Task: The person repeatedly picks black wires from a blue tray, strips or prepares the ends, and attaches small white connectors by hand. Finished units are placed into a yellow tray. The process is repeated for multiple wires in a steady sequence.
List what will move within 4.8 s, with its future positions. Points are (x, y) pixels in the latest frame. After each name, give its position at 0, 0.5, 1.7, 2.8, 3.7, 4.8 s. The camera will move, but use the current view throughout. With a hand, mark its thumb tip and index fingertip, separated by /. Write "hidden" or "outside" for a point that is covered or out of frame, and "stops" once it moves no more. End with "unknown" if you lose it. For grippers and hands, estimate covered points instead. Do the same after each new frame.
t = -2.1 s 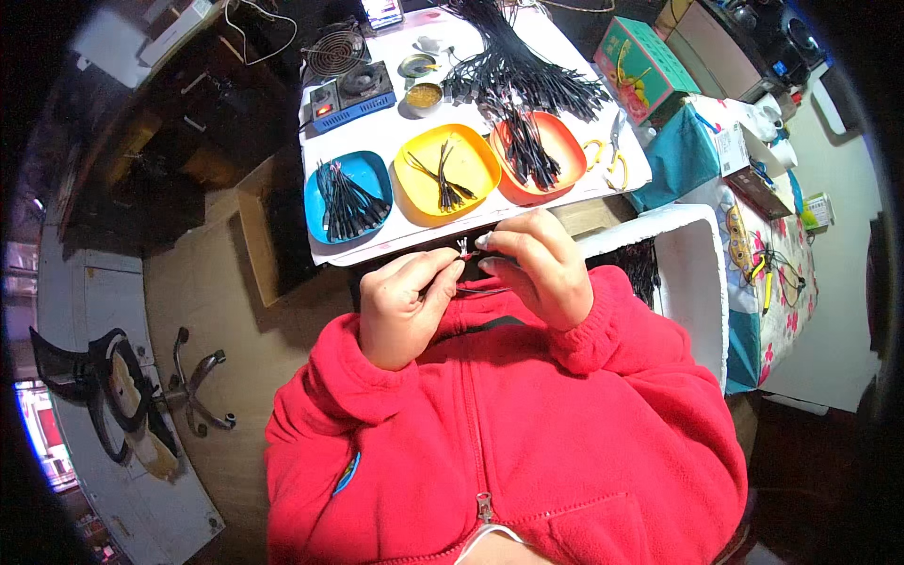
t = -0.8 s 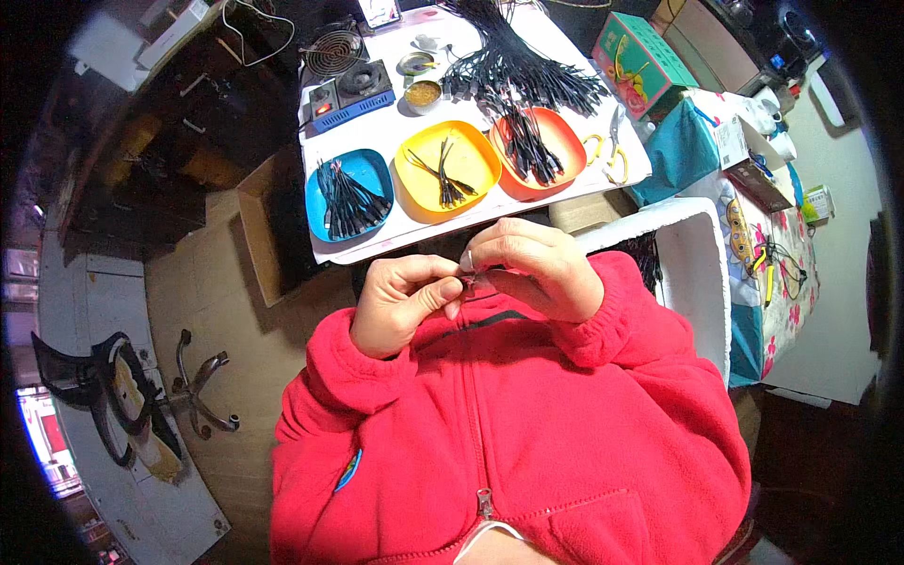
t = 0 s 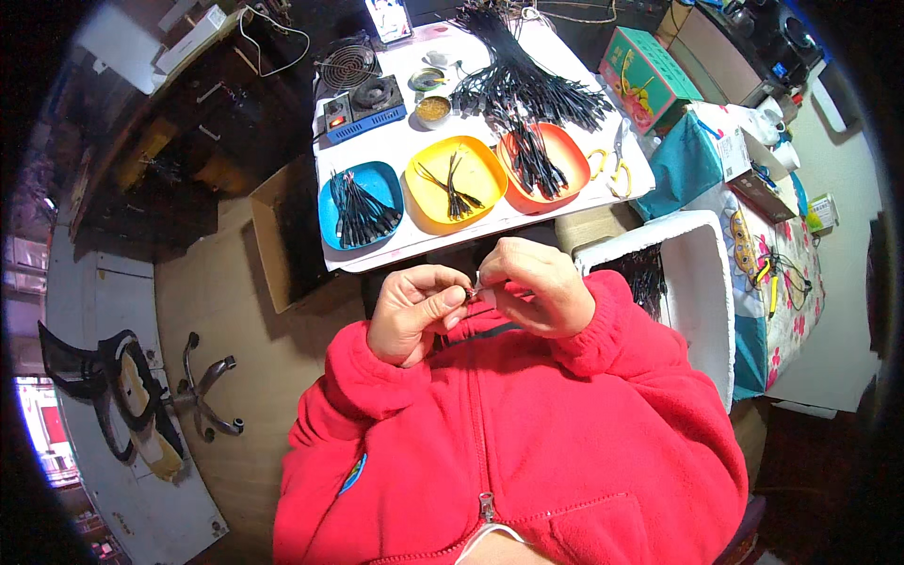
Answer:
black cable bundle with joined ends: (468, 294) (454, 288) (457, 290) (475, 309) (462, 247) (428, 113)
left hand: (458, 291)/(468, 285) (443, 289)/(452, 285) (450, 291)/(457, 285) (466, 303)/(486, 298) (455, 256)/(464, 239) (429, 110)/(424, 109)
right hand: (491, 294)/(489, 283) (492, 268)/(493, 257) (496, 285)/(493, 266) (494, 308)/(491, 297) (508, 252)/(502, 261) (488, 279)/(481, 286)

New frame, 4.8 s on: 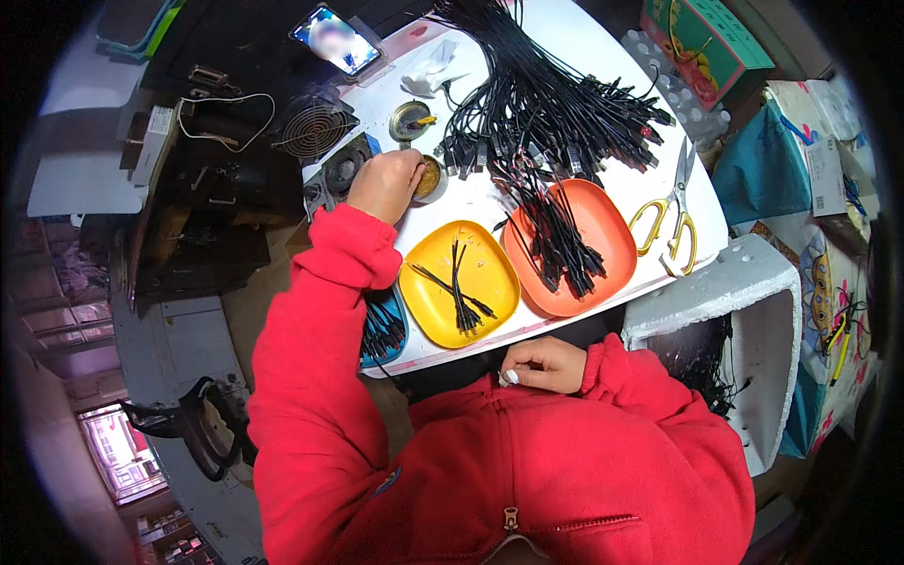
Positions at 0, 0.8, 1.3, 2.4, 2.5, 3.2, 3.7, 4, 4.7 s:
black cable bundle with joined ends: (421, 169) (414, 171) (336, 173) (341, 165) (337, 166) (523, 458) (701, 514) (673, 502) (770, 429)
left hand: (420, 167)/(415, 165) (413, 171)/(404, 170) (332, 173)/(327, 170) (329, 170)/(335, 167) (330, 169)/(333, 166) (485, 506)/(489, 450) (592, 489)/(615, 462) (627, 499)/(651, 473) (469, 378)/(473, 362)
right hand: (512, 378)/(506, 381) (512, 378)/(504, 382) (513, 373)/(508, 378) (515, 371)/(509, 378) (516, 368)/(510, 376) (510, 479)/(503, 449) (689, 551)/(672, 549) (670, 543)/(657, 542) (757, 468)/(750, 469)

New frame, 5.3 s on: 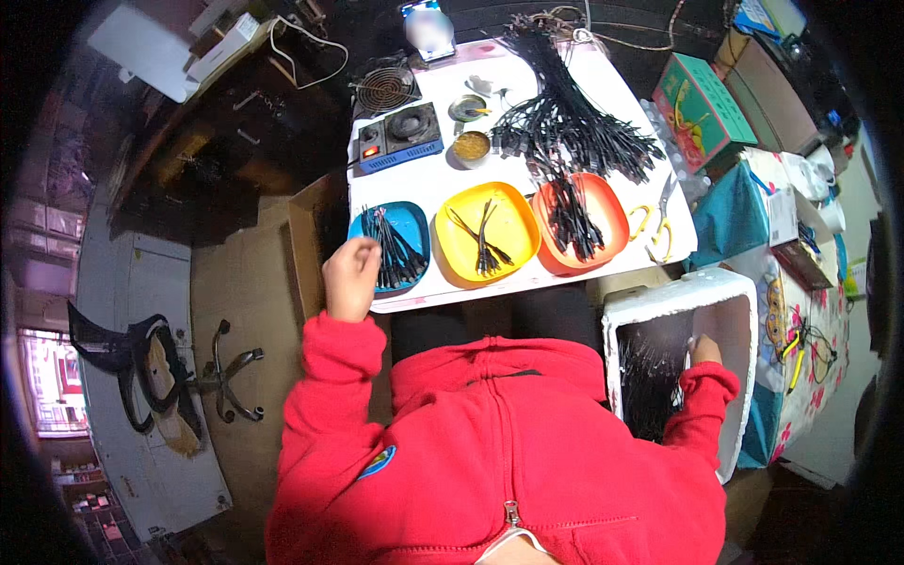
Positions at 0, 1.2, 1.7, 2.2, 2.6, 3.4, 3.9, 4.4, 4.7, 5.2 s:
short black cable with red wire tips: (379, 251) (379, 259) (396, 270) (438, 292) (448, 303) (458, 300) (462, 308) (485, 299) (490, 270) (489, 255)
short black cable with plug: (482, 242) (471, 230) (470, 230) (446, 277) (452, 291) (459, 294) (460, 303) hidden hidden hidden
short black cable with connector: hidden hidden hidden hidden hidden hidden hidden hidden (564, 195) (581, 209)
left hand: (376, 251)/(373, 251) (377, 234)/(391, 232) (391, 245)/(406, 244) (422, 247)/(436, 236) (438, 270)/(453, 261) (454, 288)/(463, 278) (453, 302)/(470, 308) (480, 303)/(485, 287) (484, 280)/(489, 267) (484, 257)/(489, 253)
right hand: (691, 339)/(695, 344) (468, 224)/(477, 219) (461, 208)/(463, 198) (457, 256)/(460, 247) (459, 285)/(465, 274) (471, 281)/(475, 273) (479, 291)/(469, 283) (492, 281)/(484, 273) (544, 224)/(547, 223) (588, 203)/(593, 205)

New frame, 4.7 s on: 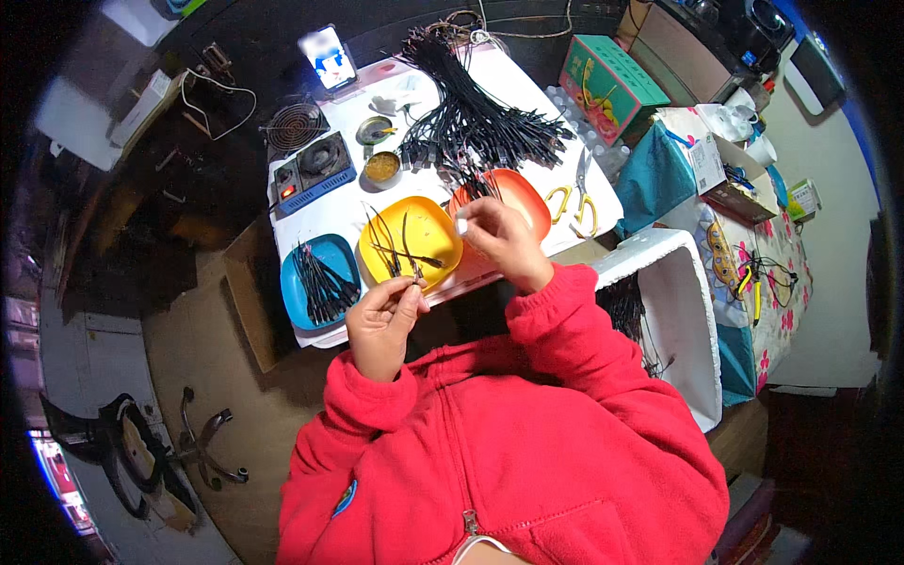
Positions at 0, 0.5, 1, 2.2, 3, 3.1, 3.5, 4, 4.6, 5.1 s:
short black cable with red wire tips: (418, 284) (415, 269) (414, 274) (436, 302) (450, 306) (454, 309) (429, 280) (406, 270) (312, 183) (382, 346)
short black cable with connector: (477, 195) (499, 205) (502, 203) (450, 297) (451, 306) (455, 308) hidden hidden hidden hidden
long black USB cable: hidden hidden hidden hidden hidden hidden (509, 125) (533, 105) (442, 338) (423, 426)
left hand: (415, 294)/(417, 281) (410, 272)/(415, 267) (404, 275)/(410, 269) (430, 300)/(436, 292) (446, 313)/(458, 304) (453, 318)/(463, 313) (425, 283)/(437, 288) (404, 271)/(417, 276) (315, 192)/(331, 187) (374, 361)/(396, 352)
right hand: (463, 228)/(466, 226) (505, 197)/(511, 199) (505, 193)/(511, 189) (453, 288)/(455, 278) (467, 289)/(456, 283) (462, 289)/(452, 295) (513, 135)/(513, 130) (536, 110)/(540, 109) (439, 350)/(442, 339) (405, 302)/(389, 286)

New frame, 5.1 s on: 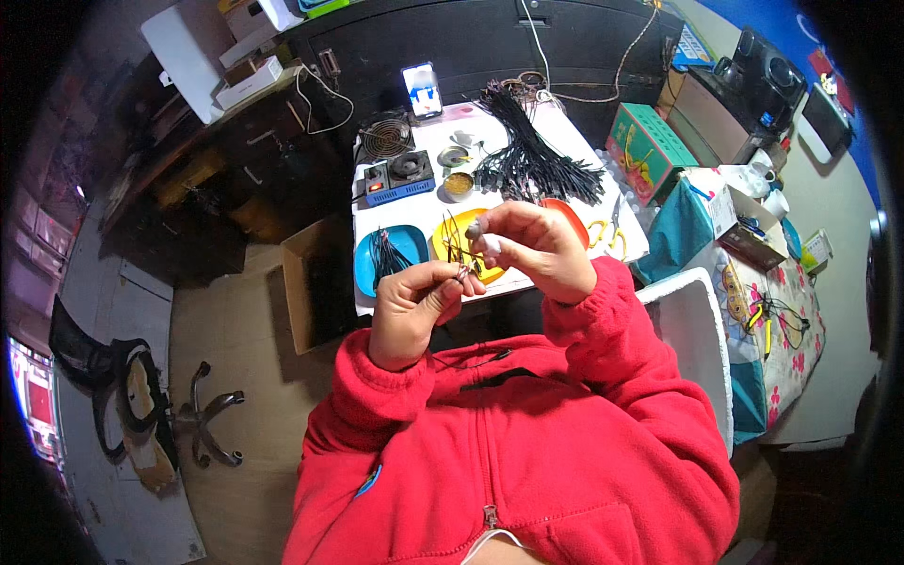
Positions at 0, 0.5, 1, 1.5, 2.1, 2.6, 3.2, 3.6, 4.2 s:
short black cable with red wire tips: (462, 274) (462, 258) (468, 265) (485, 284) (481, 274) (482, 273) (478, 272) (480, 277) (488, 289)
long black USB cable: (477, 356) (483, 352) (485, 350) (482, 345) (484, 333) (484, 328) (482, 324) (483, 335) (486, 346)
left hand: (455, 282)/(470, 284) (452, 264)/(467, 259) (463, 271)/(474, 266) (480, 291)/(492, 290) (479, 279)/(489, 282) (477, 277)/(486, 279) (475, 279)/(483, 279) (475, 281)/(485, 282) (484, 293)/(495, 295)
right hand: (487, 243)/(475, 234) (482, 257)/(484, 251) (490, 262)/(486, 257) (494, 274)/(477, 267) (495, 265)/(483, 261) (497, 266)/(491, 253) (492, 271)/(484, 266) (494, 279)/(492, 276) (499, 301)/(501, 287)

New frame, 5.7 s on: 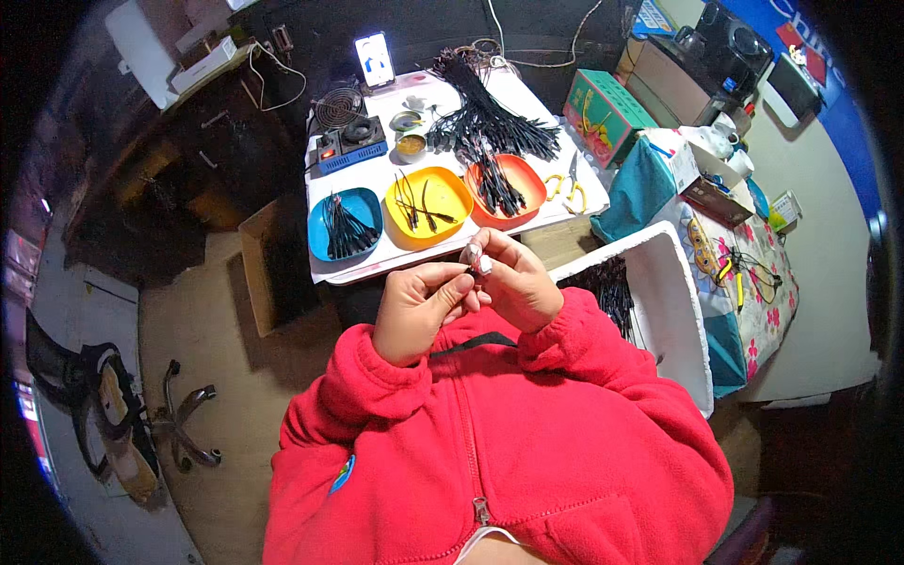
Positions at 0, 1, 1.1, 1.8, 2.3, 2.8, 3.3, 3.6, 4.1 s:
short black cable with red wire tips: (470, 273) (458, 293) (464, 298) (474, 300) (468, 301) (468, 304) (466, 313) (464, 313) (474, 318)
left hand: (468, 275)/(484, 280) (458, 297)/(465, 300) (461, 303)/(468, 305) (465, 312)/(470, 301) (462, 309)/(463, 301) (463, 313)/(465, 307) (458, 317)/(468, 312) (453, 312)/(464, 308) (467, 321)/(477, 314)
right hand: (483, 262)/(476, 256) (523, 240)/(514, 253) (507, 277)/(500, 264) (487, 303)/(490, 293) (491, 304)/(490, 288) (490, 299)/(486, 286) (496, 300)/(492, 289) (496, 303)/(491, 278) (488, 315)/(490, 313)

